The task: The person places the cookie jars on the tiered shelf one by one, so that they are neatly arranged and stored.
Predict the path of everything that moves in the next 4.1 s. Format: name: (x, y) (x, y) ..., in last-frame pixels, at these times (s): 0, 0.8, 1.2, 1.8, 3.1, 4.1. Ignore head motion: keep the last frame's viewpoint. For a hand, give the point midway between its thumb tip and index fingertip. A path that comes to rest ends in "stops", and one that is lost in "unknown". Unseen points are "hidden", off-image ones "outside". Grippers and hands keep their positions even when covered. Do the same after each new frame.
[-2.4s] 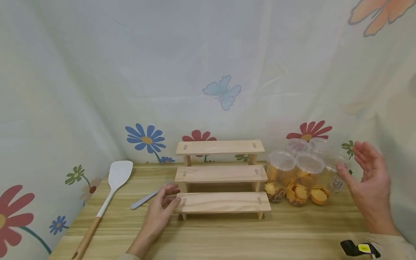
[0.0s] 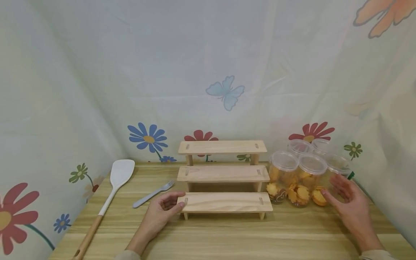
clear jar with round yellow cookies: (329, 181) (335, 176) (354, 166) (359, 135) (248, 116) (195, 122)
right hand: (321, 180) (328, 177) (344, 169) (348, 138) (242, 120) (193, 125)

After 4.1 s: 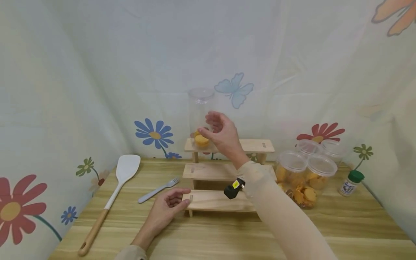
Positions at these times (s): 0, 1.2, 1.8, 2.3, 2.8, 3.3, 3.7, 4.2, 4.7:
right hand: (200, 122) (208, 123) (251, 124) (295, 137) (327, 155) (317, 173) (307, 181) stops

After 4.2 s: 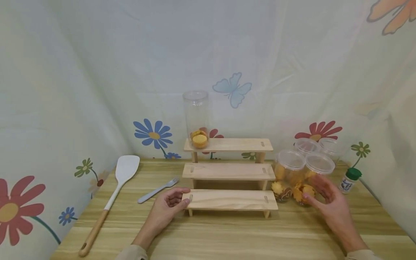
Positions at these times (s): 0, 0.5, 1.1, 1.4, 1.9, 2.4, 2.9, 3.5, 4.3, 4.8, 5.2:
clear jar with flower-shaped cookies: (311, 179) (313, 179) (319, 174) (327, 168) (341, 148) (320, 126) (270, 118) (239, 117) (231, 120) stops
right hand: (303, 182) (304, 182) (310, 178) (317, 174) (327, 154) (306, 135) (261, 125) (235, 123) (227, 125) (227, 127) (230, 127)

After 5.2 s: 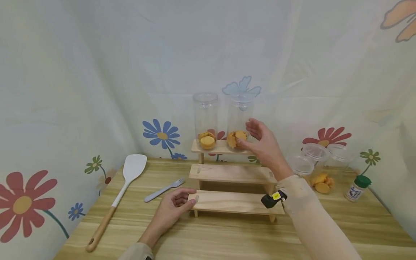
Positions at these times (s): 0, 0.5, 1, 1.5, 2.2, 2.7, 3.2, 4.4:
clear jar with yellow and chocolate heart cookies: (299, 171) (299, 171) (299, 171) (299, 171) (296, 179) (296, 180) (295, 180) (304, 168)
right hand: (238, 129) (255, 131) (289, 147) (299, 163) (288, 175) (285, 181) (284, 182) (295, 173)

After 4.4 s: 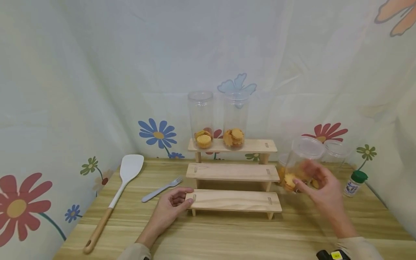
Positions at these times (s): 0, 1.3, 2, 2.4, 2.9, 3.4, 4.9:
clear jar with yellow and chocolate heart cookies: (300, 165) (276, 121) (264, 120) stops
right hand: (292, 170) (269, 125) (257, 124) (258, 126) (262, 126) (292, 131) (336, 145)

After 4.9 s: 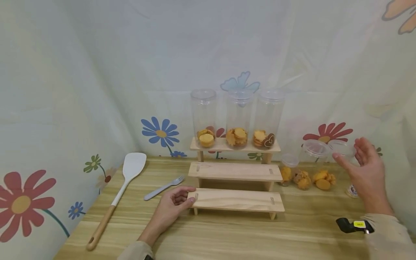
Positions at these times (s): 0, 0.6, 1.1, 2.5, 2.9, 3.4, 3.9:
clear jar with round orange cookies: (332, 165) (332, 164) (332, 164) (357, 146) (357, 142) (322, 144) (274, 145)
right hand: (340, 145) (330, 154) (328, 162) (352, 145) (348, 141) (312, 146) (267, 147)

